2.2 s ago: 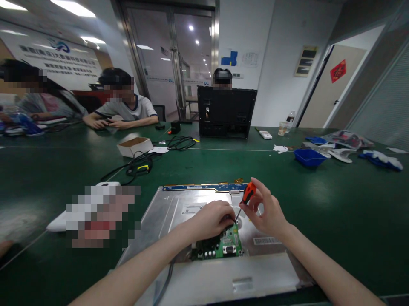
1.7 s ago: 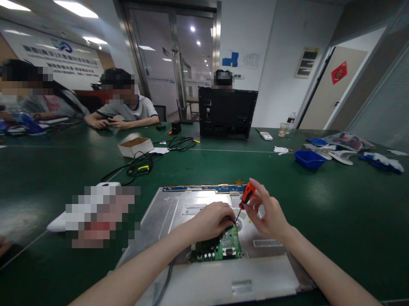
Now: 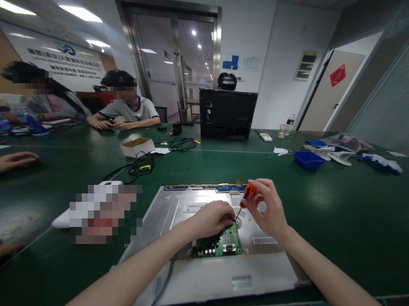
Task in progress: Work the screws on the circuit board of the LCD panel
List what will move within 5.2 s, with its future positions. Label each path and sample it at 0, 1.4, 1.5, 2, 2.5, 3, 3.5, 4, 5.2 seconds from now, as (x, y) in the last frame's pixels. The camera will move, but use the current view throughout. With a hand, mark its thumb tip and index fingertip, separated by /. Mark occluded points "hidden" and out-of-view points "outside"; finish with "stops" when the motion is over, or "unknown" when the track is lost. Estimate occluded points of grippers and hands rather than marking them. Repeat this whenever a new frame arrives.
orange and black screwdriver: (245, 200) (241, 200) stops
right hand: (247, 198)/(247, 184) (230, 197)/(239, 200) (227, 193)/(234, 198) (229, 186)/(241, 188) (240, 196)/(234, 188) (231, 189)/(242, 194) (235, 197)/(236, 189) (239, 193)/(236, 189) (230, 195)/(233, 192)

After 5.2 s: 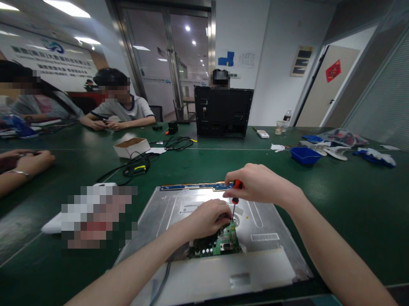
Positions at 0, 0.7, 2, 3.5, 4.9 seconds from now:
right hand: (226, 194)/(230, 191) (239, 198)/(231, 195) (225, 195)/(229, 195) (232, 199)/(231, 189) (231, 203)/(226, 193)

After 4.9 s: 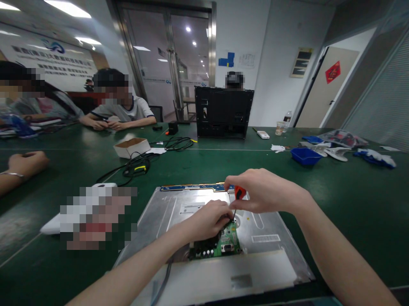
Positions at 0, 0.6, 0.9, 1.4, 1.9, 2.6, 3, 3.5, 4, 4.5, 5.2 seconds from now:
right hand: (232, 204)/(227, 194) (232, 195)/(232, 190) (238, 195)/(230, 188) (236, 195)/(229, 189) (233, 193)/(231, 189) (237, 196)/(229, 188) (234, 194)/(232, 190) (232, 193)/(233, 189) (232, 192)/(233, 189) (230, 191)/(232, 188) (235, 195)/(229, 188)

